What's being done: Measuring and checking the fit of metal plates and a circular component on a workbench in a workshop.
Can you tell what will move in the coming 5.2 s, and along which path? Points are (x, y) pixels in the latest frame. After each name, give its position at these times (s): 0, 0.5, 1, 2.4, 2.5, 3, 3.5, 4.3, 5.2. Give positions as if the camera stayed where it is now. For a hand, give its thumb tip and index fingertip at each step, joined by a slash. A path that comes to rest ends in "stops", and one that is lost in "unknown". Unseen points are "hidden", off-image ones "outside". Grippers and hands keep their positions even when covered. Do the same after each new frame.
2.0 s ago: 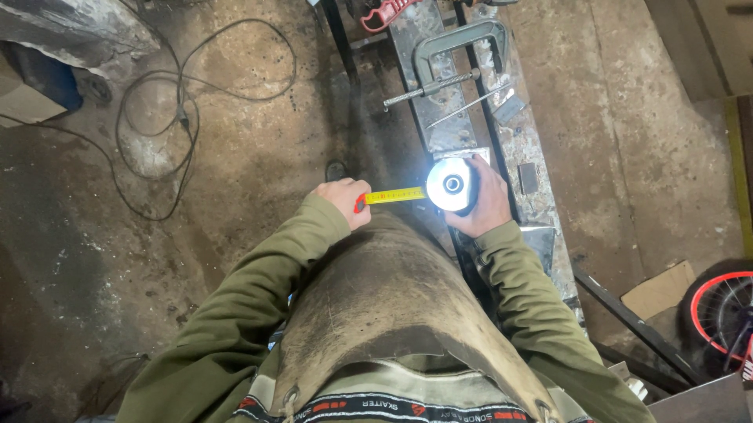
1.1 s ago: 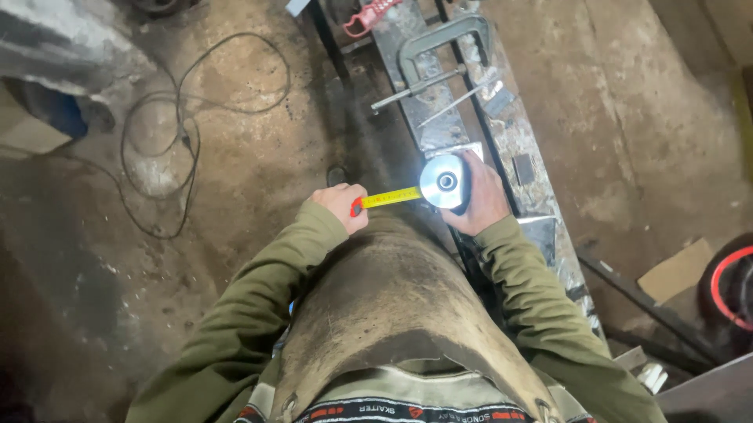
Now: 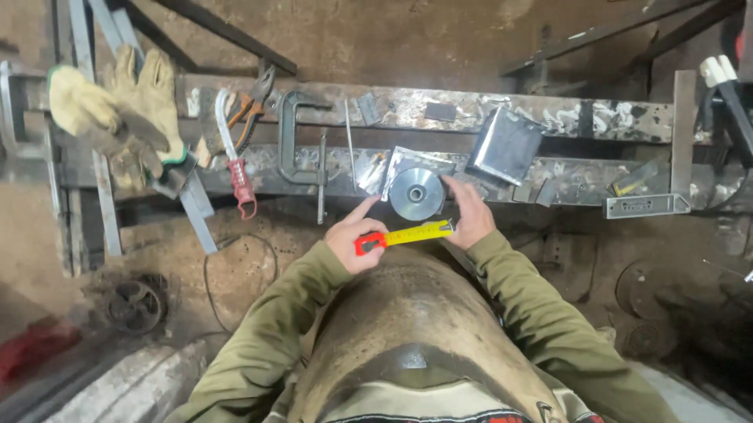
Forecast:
red tape measure: (369, 243) (371, 225) (372, 224) (345, 232) (345, 241) (330, 268) (330, 280) (330, 288) (330, 289)
left hand: (378, 254)/(382, 235) (379, 226)/(386, 211) (379, 224)/(387, 211) (348, 222)/(354, 210) (347, 231)/(354, 219) (334, 253)/(341, 244) (335, 263)/(342, 258) (335, 273)/(341, 269) (335, 275)/(342, 269)
right hand: (428, 225)/(444, 176) (435, 217)/(447, 181) (438, 216)/(446, 182) (434, 222)/(444, 182) (433, 225)/(446, 183) (437, 230)/(450, 212) (408, 267)/(415, 242) (427, 251)/(445, 209) (428, 266)/(434, 252)

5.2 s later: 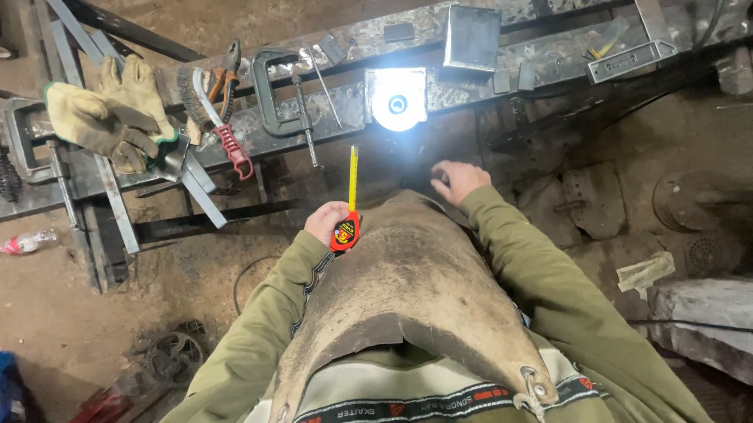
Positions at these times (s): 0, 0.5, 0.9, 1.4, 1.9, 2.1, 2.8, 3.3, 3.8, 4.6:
red tape measure: (345, 233) (344, 229) (360, 214) (389, 180) (401, 181) (403, 182) (404, 185) (295, 131) (255, 120) (255, 120)
round steel wheel: (398, 105) (398, 105) (398, 105) (398, 103) (399, 107) (398, 105) (398, 104) (395, 85) (392, 80) (404, 81)
left hand: (344, 212)/(351, 209) (346, 208)/(349, 206) (373, 213)/(363, 210) (399, 176)/(386, 176) (407, 176)/(393, 177) (410, 175)/(395, 177) (410, 178)/(395, 181) (308, 122)/(280, 124) (326, 87)/(310, 94) (321, 36)/(343, 68)
right hand: (434, 183)/(436, 170) (435, 190)/(437, 176) (438, 127)/(436, 115) (435, 114)/(387, 58) (433, 122)/(376, 72) (433, 123)/(375, 74) (434, 124)/(376, 73) (436, 99)/(419, 52) (407, 108)/(417, 58) (402, 111)/(414, 57)

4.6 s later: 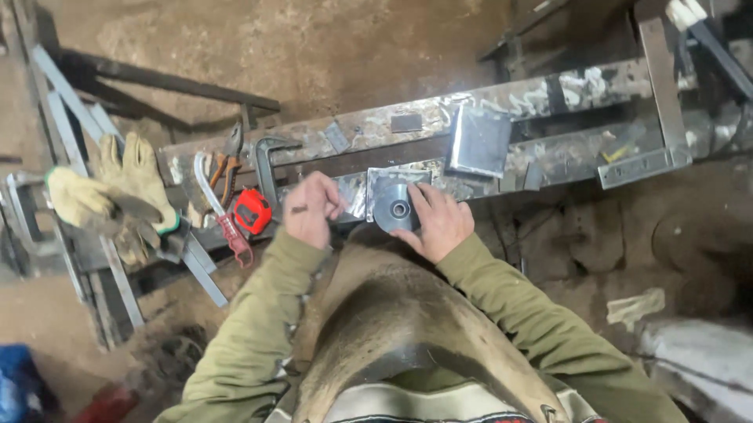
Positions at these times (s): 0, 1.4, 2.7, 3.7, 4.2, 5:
round steel wheel: (399, 209) (411, 196) (410, 198) (405, 194) stops
thin metal rod: (313, 208) (400, 210) hidden hidden hidden hidden
left hand: (317, 183)/(338, 203) (408, 197)/(402, 218) (408, 198)/(397, 214) (413, 205)/(403, 217) (414, 205)/(404, 218) (421, 204)/(412, 219)
right hand: (396, 234)/(411, 186) (402, 232)/(414, 188) (396, 232)/(414, 190) (401, 230)/(411, 190) (402, 229)/(411, 194) (407, 222)/(412, 189)

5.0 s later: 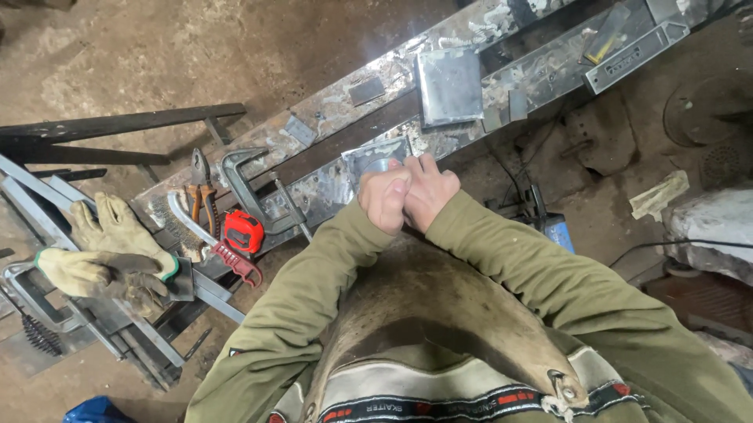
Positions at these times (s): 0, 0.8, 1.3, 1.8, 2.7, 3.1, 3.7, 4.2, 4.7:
round steel wheel: (385, 169) (384, 171) (384, 170) (383, 187) (426, 172) (560, 75) (552, 75) (557, 71) (557, 71)
thin metal rod: hidden hidden hidden (311, 224) (307, 258) (301, 257) (311, 255) (317, 254) (279, 168)
left hand: (402, 182)/(399, 197) (395, 189)/(394, 200) (397, 190)/(397, 200) (293, 208)/(311, 221) (330, 238)/(326, 259) (377, 232)/(349, 205) (368, 222)/(342, 147) (326, 233)/(328, 228) (299, 176)/(290, 175)
right hand: (398, 198)/(392, 163) (397, 202)/(392, 164) (395, 199)/(390, 163) (390, 218)/(389, 163) (430, 197)/(431, 137) (554, 104)/(574, 34) (536, 116)/(558, 52) (427, 238)/(437, 227) (407, 255)/(419, 242)

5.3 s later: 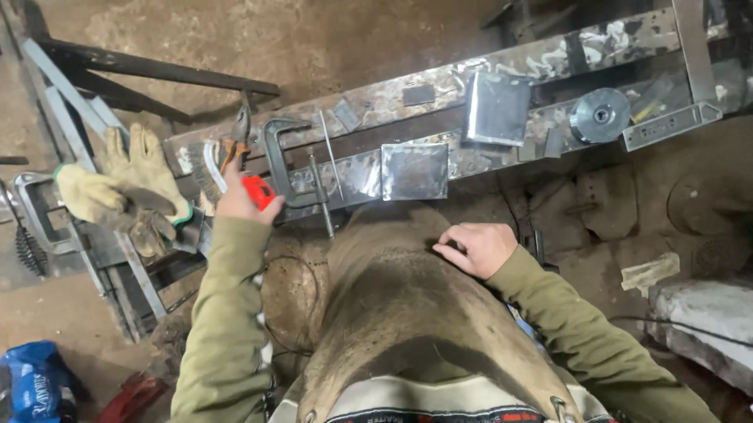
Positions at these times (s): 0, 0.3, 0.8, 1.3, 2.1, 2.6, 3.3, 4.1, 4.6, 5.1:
red tape measure: (258, 192) (375, 244) (371, 234) (331, 188) (332, 190) (333, 191) (329, 187) stops
left hand: (282, 202)/(233, 158) (384, 258)/(377, 201) (375, 244)/(390, 209) (330, 196)/(339, 175) (330, 202)/(338, 178) stops
right hand: (437, 248)/(447, 244) (406, 250)/(403, 237) (440, 214)/(439, 218) (447, 180)/(454, 179) stops

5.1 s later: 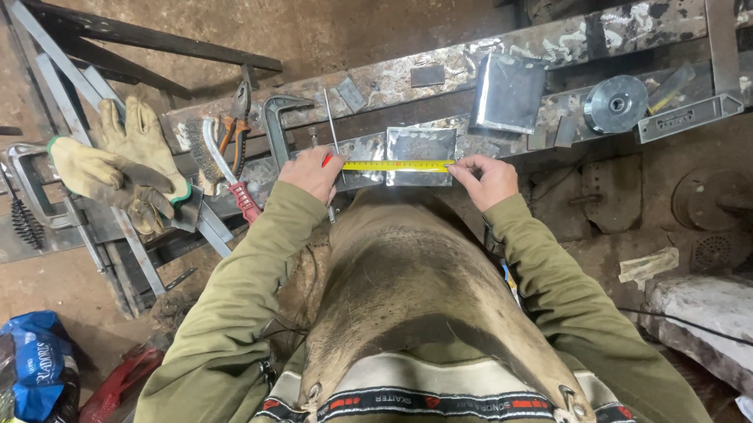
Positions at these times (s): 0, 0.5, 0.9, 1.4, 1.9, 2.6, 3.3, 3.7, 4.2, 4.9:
red tape measure: (328, 163) (328, 163) (332, 173) (265, 175) (261, 163) (270, 176) stops
square welded steel box: (420, 156) (420, 156) (420, 156) (420, 156) (420, 156) (434, 157) (523, 68) (555, 50) (550, 58) (550, 58)
square welded steel box: (508, 94) (508, 94) (508, 94) (508, 94) (508, 94) (512, 97) (605, 130) (568, 160) (480, 144) (440, 179)
left hand: (329, 185)/(341, 158) (329, 185)/(340, 158) (329, 183)/(337, 155) (277, 175)/(252, 148) (281, 169)/(246, 142) (429, 200)/(443, 124) (524, 110)/(541, 22) (549, 111)/(576, 23) (481, 196)/(484, 97) (435, 218)/(435, 170)
right hand: (453, 169)/(458, 166) (452, 169)/(458, 166) (466, 163)/(468, 158) (457, 183)/(463, 180) (442, 212)/(447, 207) (515, 149)/(525, 49) (629, 163)/(667, 85) (664, 153)/(594, 145) (525, 139)/(478, 138) (468, 185)/(456, 197)

